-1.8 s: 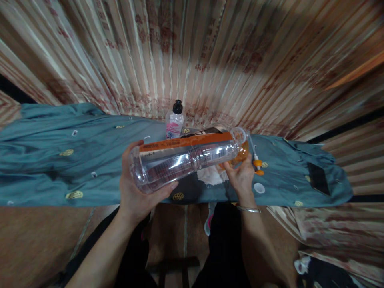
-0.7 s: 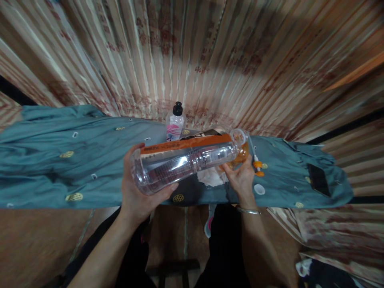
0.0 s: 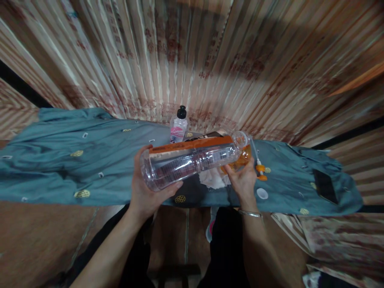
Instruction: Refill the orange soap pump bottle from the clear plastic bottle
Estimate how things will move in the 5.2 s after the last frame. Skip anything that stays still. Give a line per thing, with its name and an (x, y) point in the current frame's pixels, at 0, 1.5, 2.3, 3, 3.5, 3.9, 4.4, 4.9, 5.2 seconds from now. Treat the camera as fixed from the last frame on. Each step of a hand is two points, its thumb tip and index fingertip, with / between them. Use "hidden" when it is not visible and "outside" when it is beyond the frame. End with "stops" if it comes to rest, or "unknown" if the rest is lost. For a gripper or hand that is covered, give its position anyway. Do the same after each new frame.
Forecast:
left hand: (184, 180)/(156, 147) (182, 182)/(155, 151) (177, 184)/(146, 152) (182, 185)/(153, 151) stops

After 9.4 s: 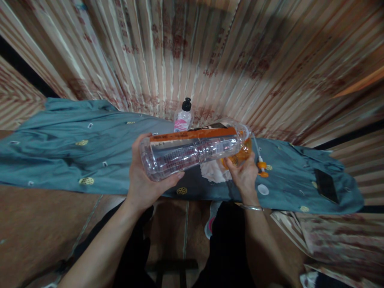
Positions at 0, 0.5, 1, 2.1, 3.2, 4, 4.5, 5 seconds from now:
right hand: (226, 157)/(243, 149) (226, 157)/(244, 149) (226, 157)/(243, 149) (222, 156)/(250, 145) (216, 180)/(222, 179) (234, 176)/(233, 171) (219, 162)/(249, 146) (224, 155)/(248, 148)

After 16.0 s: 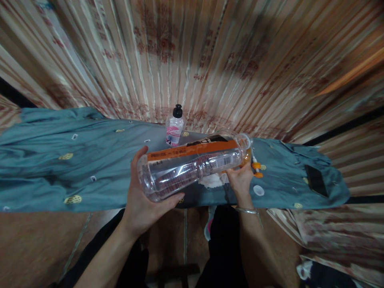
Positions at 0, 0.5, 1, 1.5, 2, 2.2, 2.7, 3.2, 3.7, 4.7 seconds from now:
left hand: (183, 189)/(150, 148) (178, 190)/(148, 148) (173, 189)/(152, 154) (173, 188)/(151, 155) (173, 188)/(152, 155) (173, 186)/(152, 156) (174, 189)/(152, 155) stops

